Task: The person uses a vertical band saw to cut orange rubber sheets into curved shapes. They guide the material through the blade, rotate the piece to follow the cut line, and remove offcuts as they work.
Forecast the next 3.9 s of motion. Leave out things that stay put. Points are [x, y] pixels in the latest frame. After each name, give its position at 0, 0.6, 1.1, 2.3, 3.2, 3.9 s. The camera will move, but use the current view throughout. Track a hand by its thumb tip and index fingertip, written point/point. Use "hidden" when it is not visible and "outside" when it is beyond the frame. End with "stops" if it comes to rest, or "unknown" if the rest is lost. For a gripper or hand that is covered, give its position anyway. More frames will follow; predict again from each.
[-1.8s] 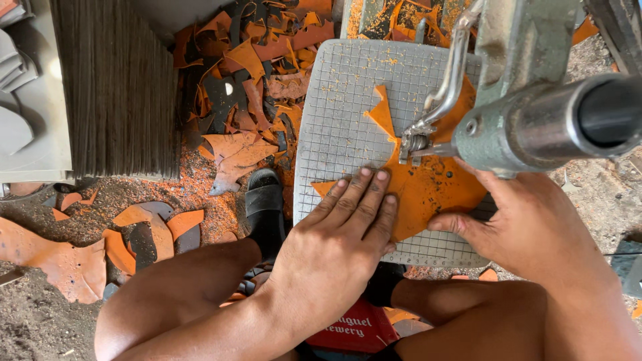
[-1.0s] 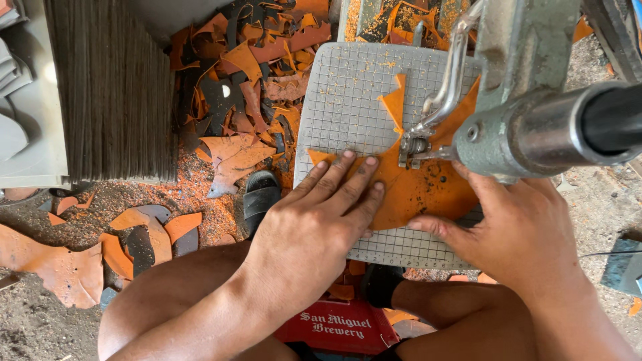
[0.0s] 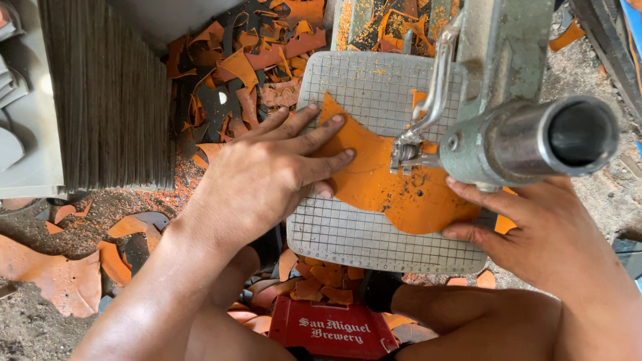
orange rubber sheet with curved edges: [401, 183] [396, 172] [396, 165] [393, 152] [396, 136] [405, 117]
left hand: [330, 193]/[348, 156] [338, 176]/[330, 143] [404, 269]/[372, 201] [394, 230]/[370, 179] [396, 218]/[372, 158] [396, 208]/[377, 143]
right hand: [455, 242]/[454, 182] [441, 264]/[441, 211] [463, 252]/[440, 229] [458, 234]/[442, 214] [453, 224]/[439, 203] [446, 216]/[441, 197]

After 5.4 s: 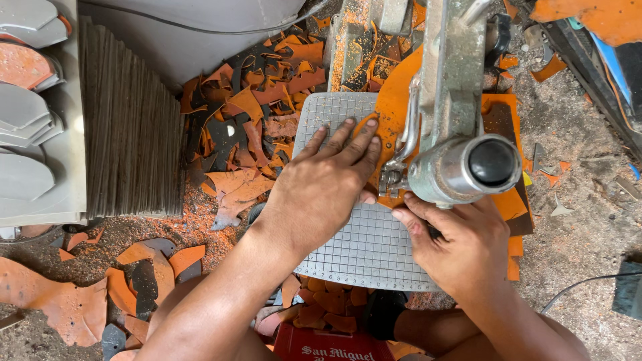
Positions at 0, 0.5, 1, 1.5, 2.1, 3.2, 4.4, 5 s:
orange rubber sheet with curved edges: [393, 125] [392, 119] [396, 122] [397, 130] [401, 154] [426, 205] [427, 197] [418, 164]
left hand: [370, 197]/[373, 141] [368, 189]/[380, 139] [374, 181]/[382, 145] [371, 174]/[384, 137] [379, 162]/[376, 123] [372, 226]/[365, 202] [366, 200]/[364, 187] [365, 188]/[363, 176]
right hand: [401, 216]/[407, 195] [394, 211]/[404, 192] [391, 216]/[405, 193] [428, 216]/[419, 209] [420, 211]/[411, 190] [420, 235]/[429, 197] [412, 210]/[425, 187] [411, 199]/[424, 182]

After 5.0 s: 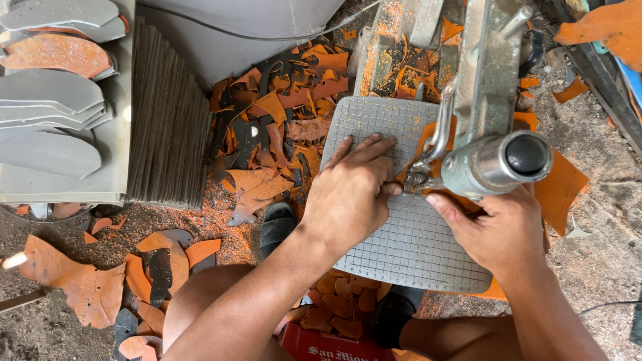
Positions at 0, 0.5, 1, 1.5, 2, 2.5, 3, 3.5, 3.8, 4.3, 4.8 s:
orange rubber sheet with curved edges: [441, 168] [514, 130] [402, 153] [393, 148] [398, 142] [404, 138] [411, 133] [404, 127] [397, 124] [373, 117] [345, 119]
left hand: [389, 188]/[388, 177] [369, 169]/[364, 144] [350, 199]/[376, 176] [373, 220]/[371, 202] [380, 211]/[385, 183] [383, 201]/[391, 164] [384, 189]/[396, 144] [382, 183]/[392, 138] [382, 184]/[385, 140] [382, 196]/[394, 153] [384, 201]/[388, 154]
right hand: [432, 202]/[446, 187] [450, 223]/[457, 202] [408, 247]/[420, 219] [432, 241]/[447, 225] [437, 231]/[453, 212] [438, 223]/[452, 207] [433, 216]/[450, 202] [433, 207]/[449, 192] [442, 199]/[459, 182] [463, 182]/[463, 166] [461, 172]/[460, 159]

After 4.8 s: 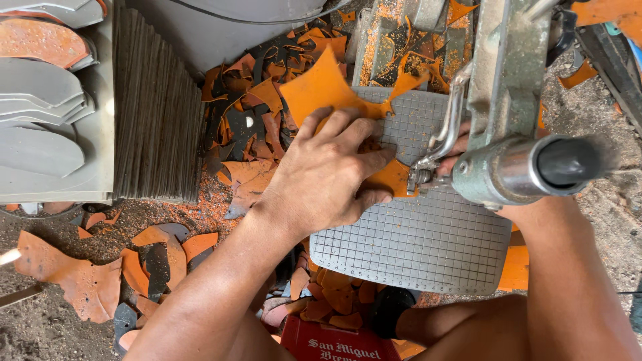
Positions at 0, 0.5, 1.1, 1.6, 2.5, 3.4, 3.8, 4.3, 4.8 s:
orange rubber sheet with curved edges: [341, 115] [316, 134] [326, 222] [375, 265] [419, 213] [407, 206] [410, 204] [407, 196] [405, 189]
left hand: [385, 203]/[389, 153] [387, 208]/[378, 168] [385, 245]/[363, 195] [336, 311]/[353, 235] [388, 250]/[379, 208] [391, 242]/[383, 204] [390, 235]/[385, 197] [393, 226]/[387, 186] [393, 219]/[389, 177]
right hand: [464, 166]/[464, 152] [454, 146]/[457, 134] [447, 231]/[452, 214] [422, 280]/[418, 249] [435, 249]/[463, 206] [442, 238]/[456, 201] [441, 233]/[449, 196] [436, 223]/[459, 195] [440, 214]/[455, 197]

